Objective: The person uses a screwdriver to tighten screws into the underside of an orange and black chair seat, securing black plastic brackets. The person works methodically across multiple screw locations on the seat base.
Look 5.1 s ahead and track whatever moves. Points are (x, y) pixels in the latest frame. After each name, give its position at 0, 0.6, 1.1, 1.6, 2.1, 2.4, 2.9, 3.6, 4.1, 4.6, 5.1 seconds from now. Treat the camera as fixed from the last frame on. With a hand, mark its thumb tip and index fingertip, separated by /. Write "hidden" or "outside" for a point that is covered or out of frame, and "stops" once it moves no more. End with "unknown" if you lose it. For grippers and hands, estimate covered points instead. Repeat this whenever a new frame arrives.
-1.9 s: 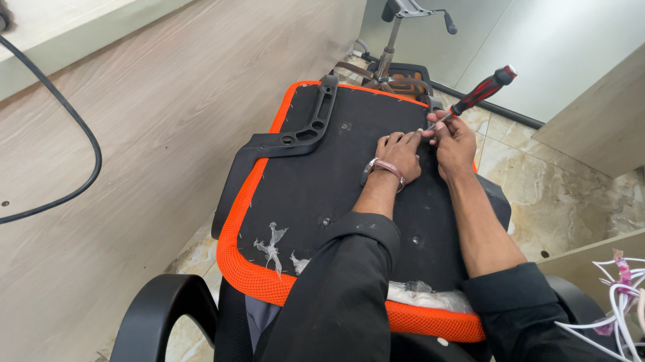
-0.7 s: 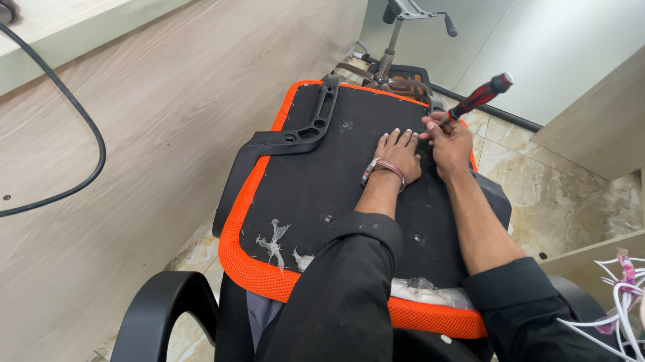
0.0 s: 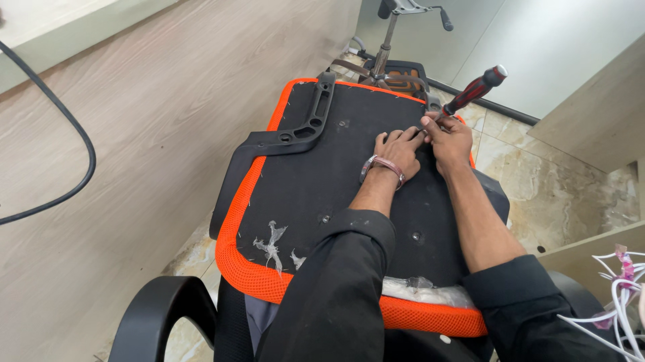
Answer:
red and black screwdriver: (462, 100) (462, 102) (471, 109) (473, 111) (475, 116) (478, 117) (474, 114) (470, 109) (471, 112) (474, 116) (475, 119)
right hand: (423, 119)/(426, 115) (429, 120)/(434, 114) (431, 120)/(439, 119) (456, 113)/(472, 107) (457, 113)/(474, 108) (467, 116)/(487, 101) (465, 106)/(485, 97) (468, 115)/(495, 84) (470, 111)/(493, 90) (464, 111)/(498, 96) (463, 110)/(488, 105)

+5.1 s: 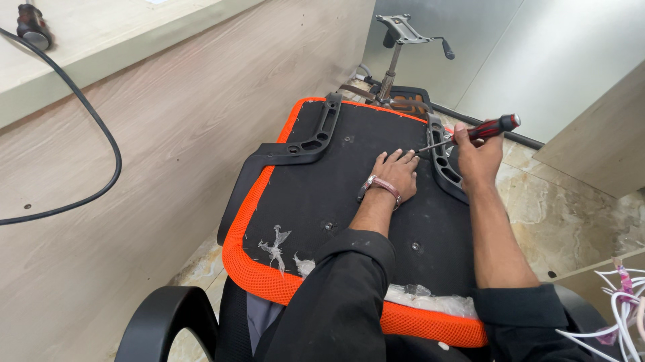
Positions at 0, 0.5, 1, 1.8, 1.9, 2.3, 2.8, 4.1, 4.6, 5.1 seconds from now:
red and black screwdriver: (471, 135) (467, 131) (467, 131) (464, 125) stops
right hand: (459, 126)/(483, 122) (452, 127)/(471, 118) (448, 127)/(472, 123) (456, 131)/(475, 108) (452, 129)/(477, 109) (457, 130)/(483, 104) (453, 131)/(485, 104) (448, 125)/(467, 115) (450, 128)/(474, 106) (452, 129)/(481, 103)

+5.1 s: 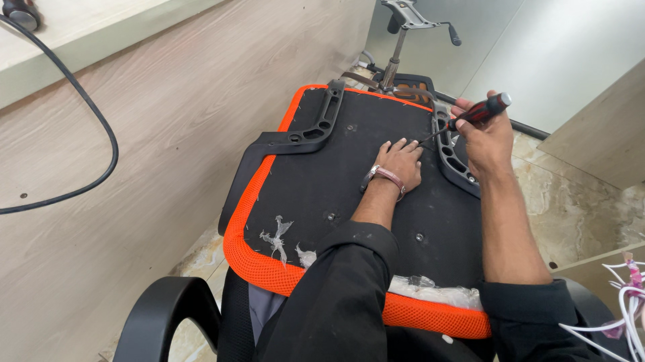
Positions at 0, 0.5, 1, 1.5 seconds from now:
right hand: (459, 120)/(490, 93) (461, 121)/(489, 98) (463, 117)/(475, 102) (456, 111)/(469, 102)

